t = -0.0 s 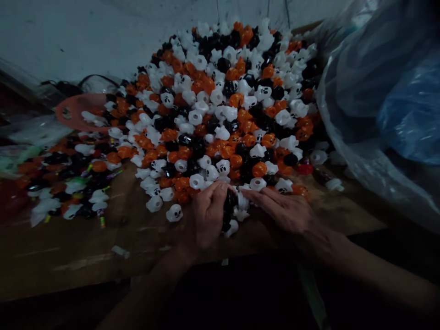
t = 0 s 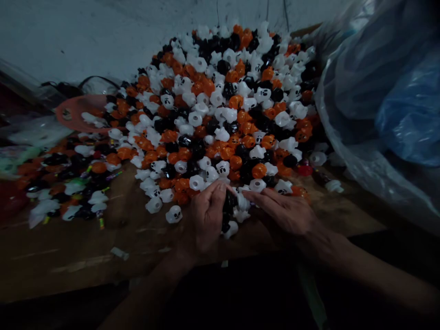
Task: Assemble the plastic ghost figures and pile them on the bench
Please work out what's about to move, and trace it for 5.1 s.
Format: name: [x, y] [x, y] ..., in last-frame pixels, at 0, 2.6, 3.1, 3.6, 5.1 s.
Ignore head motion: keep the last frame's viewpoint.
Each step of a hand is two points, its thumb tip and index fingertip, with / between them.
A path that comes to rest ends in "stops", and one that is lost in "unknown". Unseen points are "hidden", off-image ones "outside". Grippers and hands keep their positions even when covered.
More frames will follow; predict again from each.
black plastic figure: [228, 208] hidden [220, 181] [211, 196] hidden
multicolored stick with red cap: hidden hidden [280, 160] [233, 194] hidden
right hand: [258, 212]/[243, 195] [439, 90]/outside [278, 168]/[272, 172] [226, 199]/[223, 189] unknown

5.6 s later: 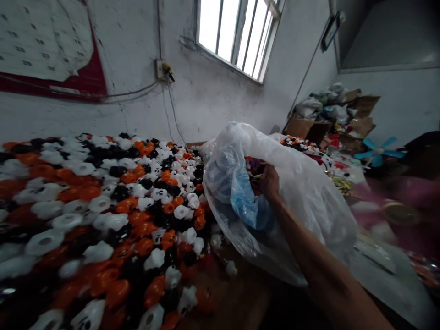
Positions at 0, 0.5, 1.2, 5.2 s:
right hand: [264, 166]/[263, 167] outside outside unknown

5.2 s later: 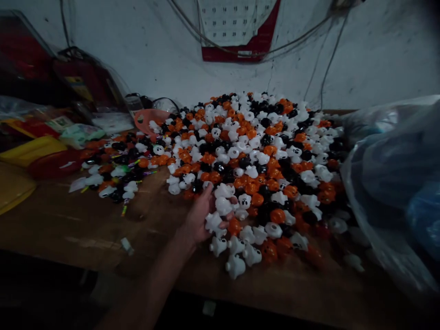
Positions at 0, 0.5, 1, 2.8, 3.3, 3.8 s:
white ghost figure: [223, 206] [232, 217] [234, 221] hidden hidden hidden
white ghost figure: [214, 223] [226, 237] [229, 239] hidden [215, 186] [209, 202]
white ghost figure: hidden hidden hidden hidden [202, 206] [205, 223]
left hand: [215, 184]/[233, 189] [230, 209]/[236, 221] [235, 216]/[237, 221] unknown

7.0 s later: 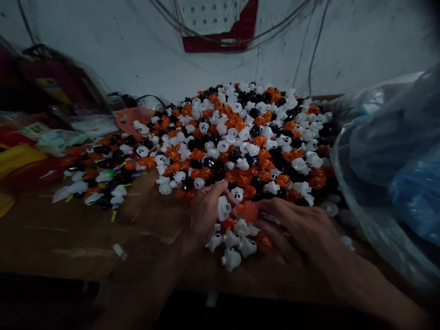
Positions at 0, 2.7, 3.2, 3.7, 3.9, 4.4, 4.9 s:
orange pumpkin figure: hidden hidden [215, 188] [212, 203] [220, 207] [228, 217] [223, 215]
patterned stick with black cap: hidden hidden [244, 200] [222, 212] [225, 217] [230, 216] [235, 214]
left hand: [228, 182]/[232, 203] [204, 185]/[213, 177] [212, 177]/[213, 179] [209, 189]/[216, 200] [215, 194]/[226, 206] [216, 203]/[231, 213] [219, 192]/[222, 206]
right hand: [266, 222]/[262, 215] [206, 206]/[203, 191] [242, 216]/[233, 192] [231, 222]/[224, 203] [231, 226]/[223, 210] [237, 231]/[228, 221] [238, 223]/[236, 206]

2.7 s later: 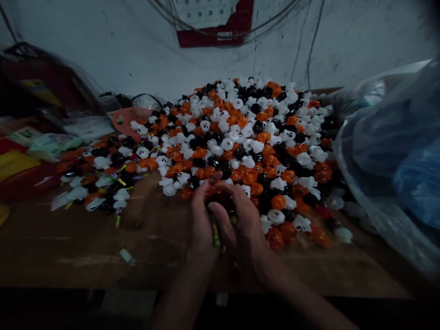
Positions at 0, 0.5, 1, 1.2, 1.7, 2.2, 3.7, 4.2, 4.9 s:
orange pumpkin figure: hidden [222, 186] [221, 202] [229, 206] [241, 216] [234, 213] [243, 214] [245, 219] [240, 223]
patterned stick with black cap: hidden [255, 197] [233, 211] [237, 216] [241, 214] [246, 212] [250, 219] [256, 224] [258, 229]
left hand: [212, 184]/[220, 176] [219, 176]/[219, 178] [217, 188]/[225, 199] [223, 193]/[235, 204] [227, 203]/[243, 211] [228, 191]/[232, 205] [234, 200]/[245, 211] [248, 212]/[250, 212] [242, 225]/[247, 215]
right hand: [217, 206]/[213, 191] [254, 214]/[244, 189] [243, 221]/[234, 202] [243, 225]/[234, 208] [250, 229]/[240, 219] [250, 221]/[247, 204] [255, 228]/[249, 219] [263, 231]/[255, 218] [261, 241]/[256, 217]

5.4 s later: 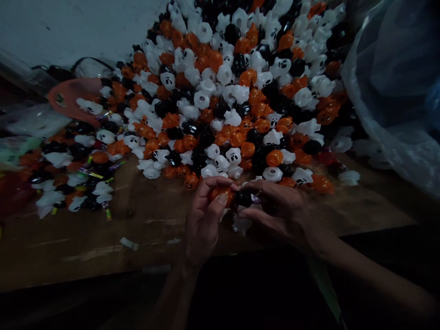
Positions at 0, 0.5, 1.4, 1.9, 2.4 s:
patterned stick with yellow cap: hidden hidden hidden [244, 219] [221, 208]
left hand: [225, 194]/[230, 185] [226, 199]/[224, 185] [76, 150]/[27, 134] [150, 174]/[145, 170] unknown
right hand: [245, 214]/[243, 187] [251, 210]/[242, 192] [270, 212]/[265, 192] [263, 186]/[258, 162] [228, 206]/[223, 202]

